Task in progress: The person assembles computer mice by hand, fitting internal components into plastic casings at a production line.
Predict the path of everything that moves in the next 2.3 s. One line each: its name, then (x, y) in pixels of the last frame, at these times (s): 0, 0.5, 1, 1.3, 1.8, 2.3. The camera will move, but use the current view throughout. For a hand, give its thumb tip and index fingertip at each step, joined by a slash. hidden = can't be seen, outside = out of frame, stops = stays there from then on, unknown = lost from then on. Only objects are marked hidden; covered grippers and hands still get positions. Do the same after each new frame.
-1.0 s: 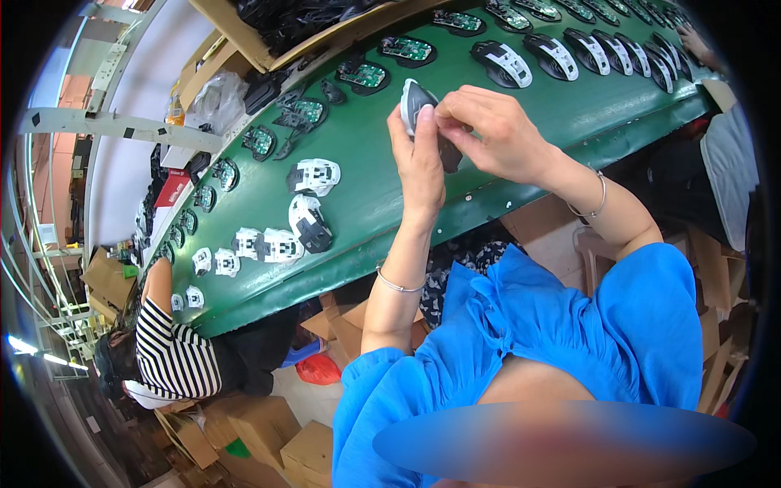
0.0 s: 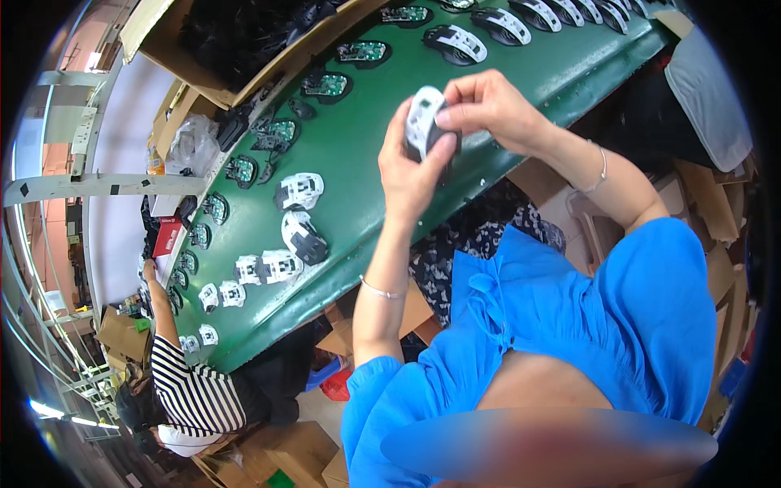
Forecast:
black and white computer mouse: (427, 123) (415, 139) (415, 141) (396, 163) (410, 156) (399, 174)
left hand: (453, 139)/(416, 104) (419, 168)/(409, 148) (410, 169)/(401, 150) (393, 181)/(379, 150) (410, 174)/(390, 145) (596, 207)/(581, 177)
right hand: (442, 120)/(439, 121) (431, 153)/(410, 130) (430, 162)/(411, 138) (419, 178)/(414, 137) (437, 169)/(439, 141) (450, 197)/(453, 168)

